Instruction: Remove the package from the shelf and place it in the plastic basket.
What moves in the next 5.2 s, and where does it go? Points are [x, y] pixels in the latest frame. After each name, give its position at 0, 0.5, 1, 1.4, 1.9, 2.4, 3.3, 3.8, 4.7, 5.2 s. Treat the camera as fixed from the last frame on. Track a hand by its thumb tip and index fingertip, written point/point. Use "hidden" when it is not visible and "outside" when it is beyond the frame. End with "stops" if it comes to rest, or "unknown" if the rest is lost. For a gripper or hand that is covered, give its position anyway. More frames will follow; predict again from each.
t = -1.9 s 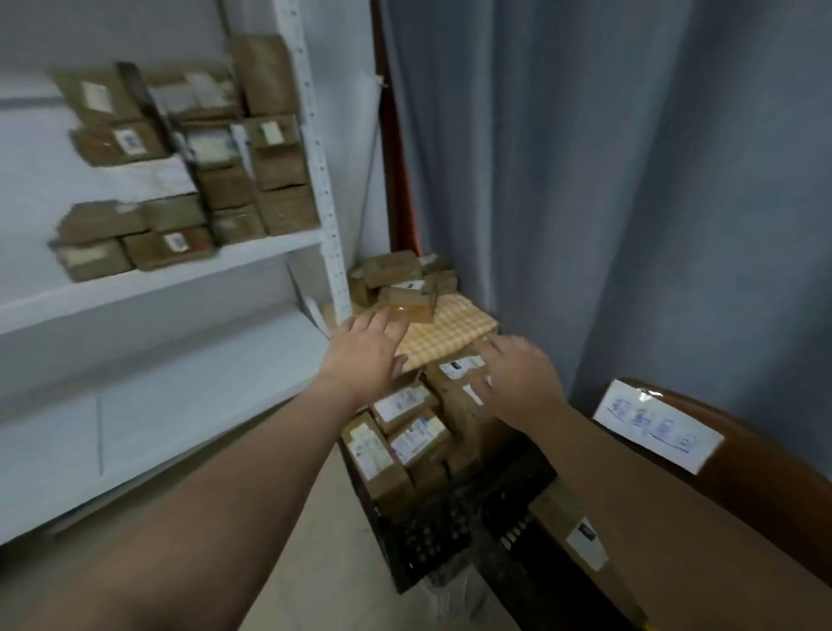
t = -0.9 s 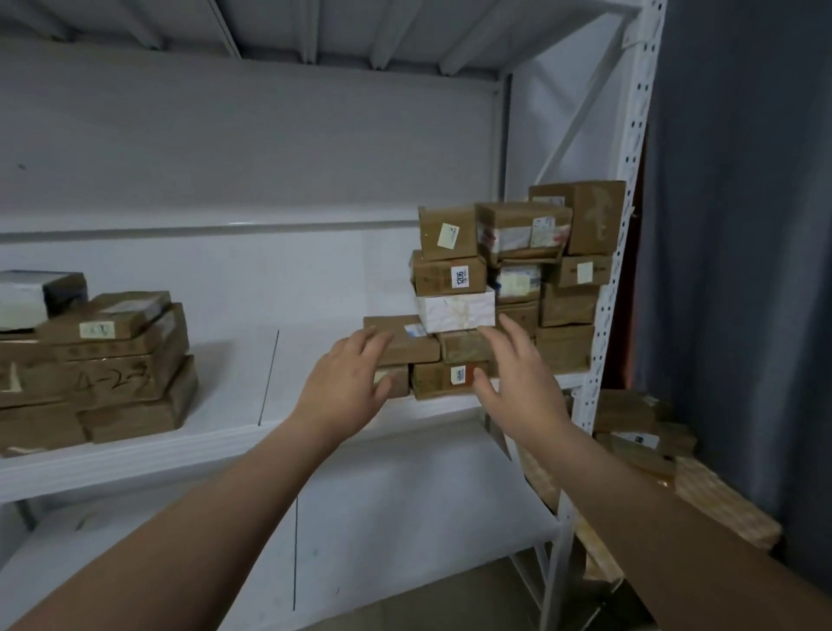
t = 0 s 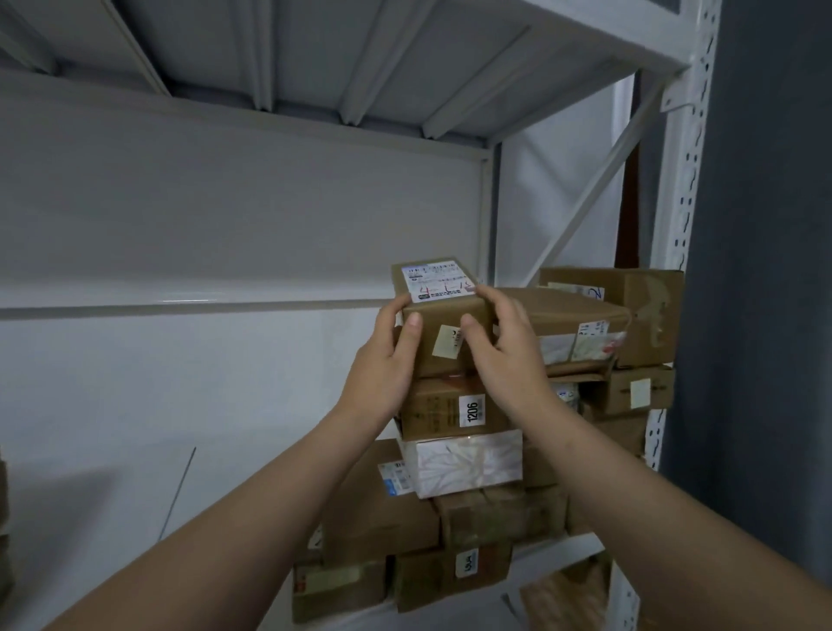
small brown box with red handwriting on label: [439, 312] [388, 246] [345, 258] [244, 305] [45, 555] outside outside stops
brown box with 1206 sticker: [452, 407] [452, 407] [452, 407] [452, 407] [452, 407] [452, 407] [452, 407] [449, 388] [372, 463] [335, 447]
left hand: [416, 310]/[417, 291] [345, 300]/[335, 263] [298, 320]/[287, 278] [191, 370]/[176, 325] outside/[13, 570] outside [335, 541]/[337, 498] [411, 391]/[403, 373] [289, 431]/[286, 389] [222, 488]/[228, 452]
right hand: [465, 312]/[471, 283] [404, 297]/[415, 256] [384, 292]/[384, 276] [271, 345]/[292, 310] [58, 623]/[70, 544] outside/[18, 600] [404, 526]/[401, 487] [487, 420]/[513, 385] [417, 466]/[408, 404] [386, 467]/[419, 428]

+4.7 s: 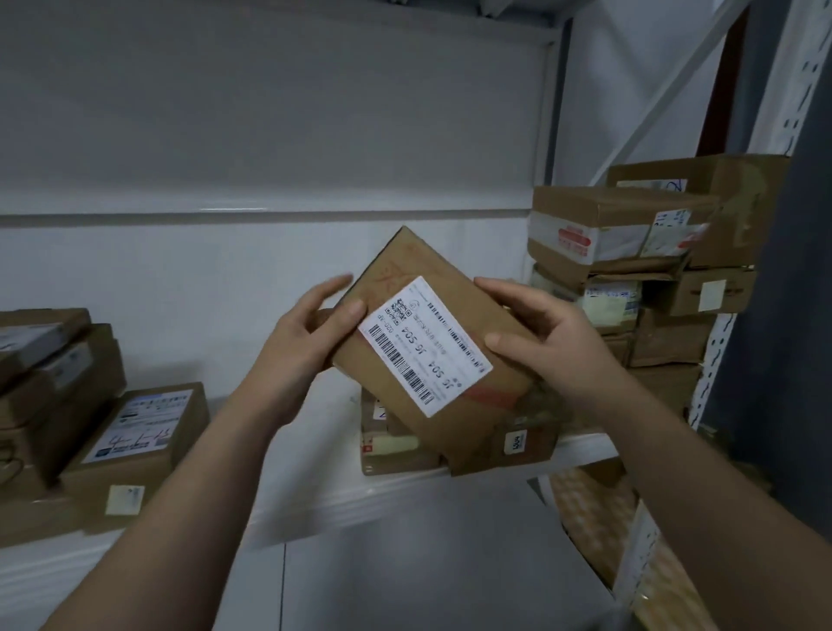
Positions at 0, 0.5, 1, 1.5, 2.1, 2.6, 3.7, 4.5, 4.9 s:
brown box with 1206 sticker: [433, 345] [398, 329] [386, 337] [300, 354] [229, 375] [184, 385] [138, 401] [148, 405] [148, 405]
white patterned box with 032 label: [520, 334] [520, 334] [520, 334] [520, 334] [520, 334] [520, 334] [520, 334] [508, 325] [501, 315]
left hand: [363, 300]/[354, 270] [310, 343]/[310, 316] [317, 351]/[235, 329] [249, 346]/[223, 275] [121, 351]/[93, 301] [51, 453]/[75, 403] [175, 423]/[167, 405] [495, 350]/[484, 304] [502, 353]/[479, 320]
right hand: [482, 339]/[475, 280] [452, 339]/[483, 305] [440, 358]/[508, 296] [372, 332]/[429, 265] [274, 360]/[295, 340] [241, 338]/[262, 343] [245, 406]/[237, 389] [546, 337]/[581, 317] [555, 336]/[564, 338]

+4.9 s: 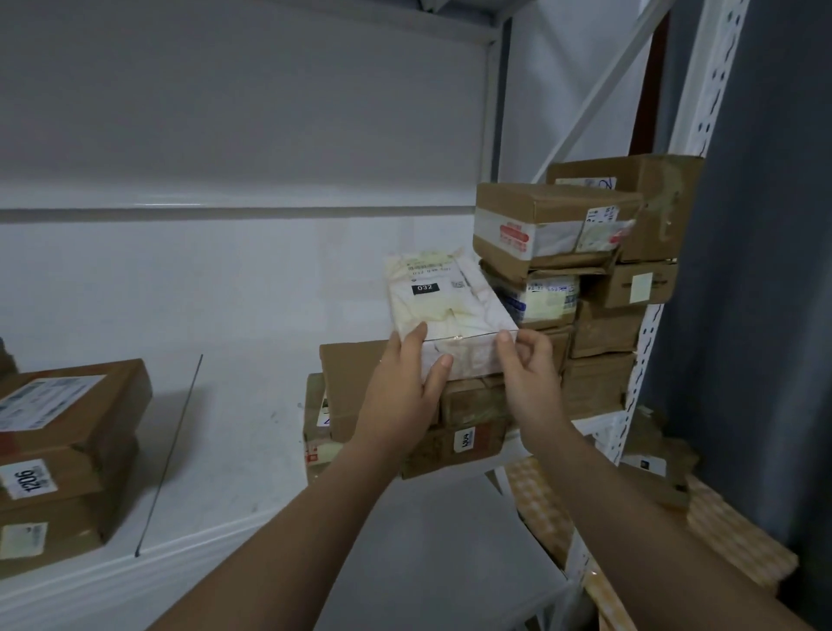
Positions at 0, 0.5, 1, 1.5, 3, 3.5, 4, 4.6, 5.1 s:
white patterned box with 032 label: [449, 312] [424, 284] [404, 288] [327, 362] outside hidden hidden hidden hidden
left hand: [446, 352]/[424, 318] [393, 367]/[387, 356] [350, 362]/[328, 322] [131, 474]/[176, 401] outside unknown
right hand: [499, 332]/[507, 334] [470, 342]/[489, 311] [462, 413]/[467, 320] [258, 448]/[317, 371] unknown

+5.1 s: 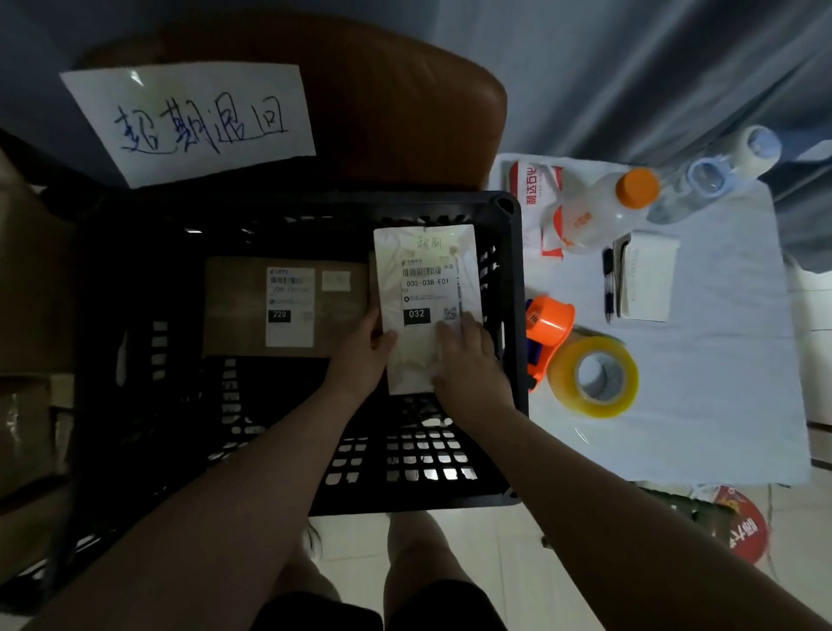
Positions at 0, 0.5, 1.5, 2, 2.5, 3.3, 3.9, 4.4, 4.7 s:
left hand: [395, 327]/[394, 303] [283, 357]/[277, 322] unknown
right hand: [441, 370]/[441, 317] [387, 330]/[384, 294] unknown

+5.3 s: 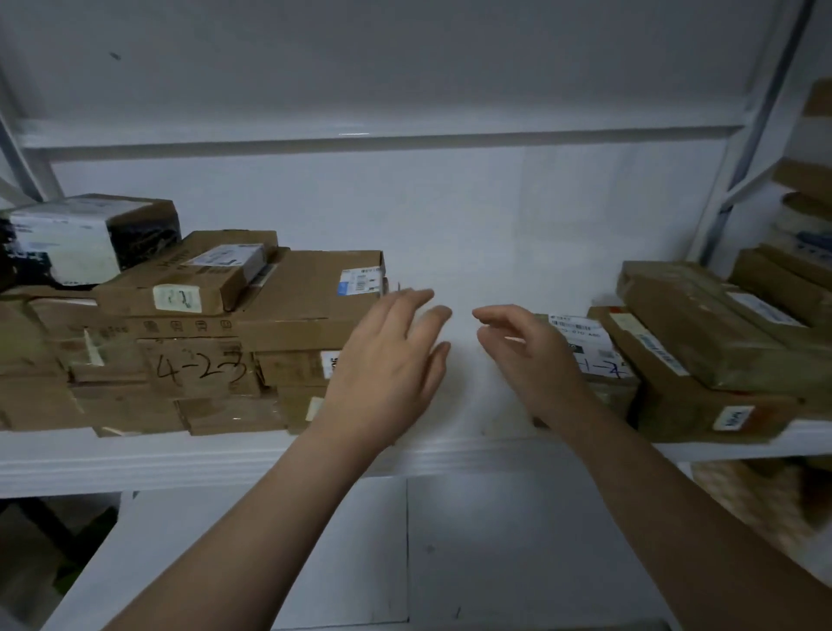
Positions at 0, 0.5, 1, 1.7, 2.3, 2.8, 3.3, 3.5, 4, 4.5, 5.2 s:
small taped box with 070 label and blue handwriting: [591, 362] [577, 360] [549, 351] [539, 336] [428, 190] [317, 251] [291, 249] stops
long narrow taped brown box: [715, 325] [715, 325] [715, 325] [715, 325] [715, 325] [715, 325] [715, 325] [715, 325] [715, 322] [641, 315] [609, 327]
left hand: [436, 344]/[434, 314] [575, 357]/[565, 351] [545, 401]/[526, 366] [535, 400]/[513, 352] [379, 268]/[377, 196] [268, 245]/[276, 208] [348, 255]/[353, 210] [473, 303]/[478, 263] [741, 395]/[728, 332] [738, 383]/[633, 301] [591, 399]/[575, 318]
right hand: [479, 327]/[469, 311] [616, 383]/[605, 370] [595, 400]/[625, 382] [602, 404]/[617, 353] [432, 261]/[524, 147] [306, 270]/[348, 209] [401, 277]/[418, 224] [532, 314]/[543, 271] [831, 375]/outside [807, 371]/[734, 364] [685, 375]/[670, 306]

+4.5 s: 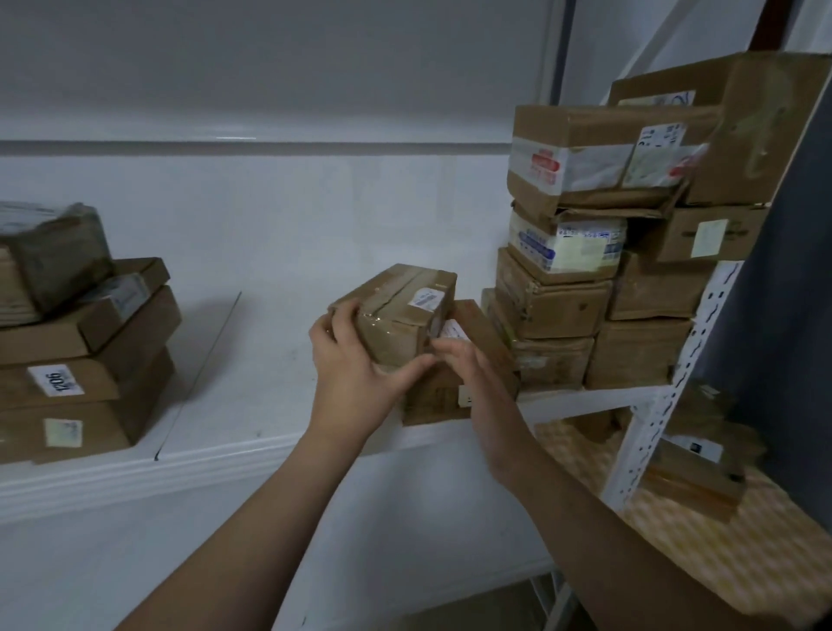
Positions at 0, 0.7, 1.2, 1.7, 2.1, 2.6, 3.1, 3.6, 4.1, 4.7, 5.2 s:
long narrow taped brown box: [394, 310] [362, 322] [311, 331] [219, 380] [186, 383] [178, 392] stops
brown box with red print and yellow note: [455, 368] [455, 368] [455, 368] [455, 368] [455, 368] [455, 368] [432, 350] [396, 348] [361, 316] [368, 346] [389, 375]
left hand: [433, 363]/[358, 297] [299, 390]/[275, 315] [241, 335]/[184, 301] [250, 448]/[250, 398] [227, 431]/[219, 399] [317, 410]/[313, 380] [418, 386]/[414, 364] [340, 392]/[327, 361] [327, 344]/[271, 310] [299, 334]/[284, 294] [315, 361]/[295, 321]
right hand: [455, 348]/[420, 347] [409, 361]/[386, 300] [368, 304]/[358, 264] [293, 408]/[287, 377] [291, 420]/[286, 398] [366, 383]/[369, 366] [473, 373]/[472, 373] [418, 387]/[450, 376] [365, 373]/[437, 334] [432, 361]/[448, 328] [457, 389]/[470, 355]

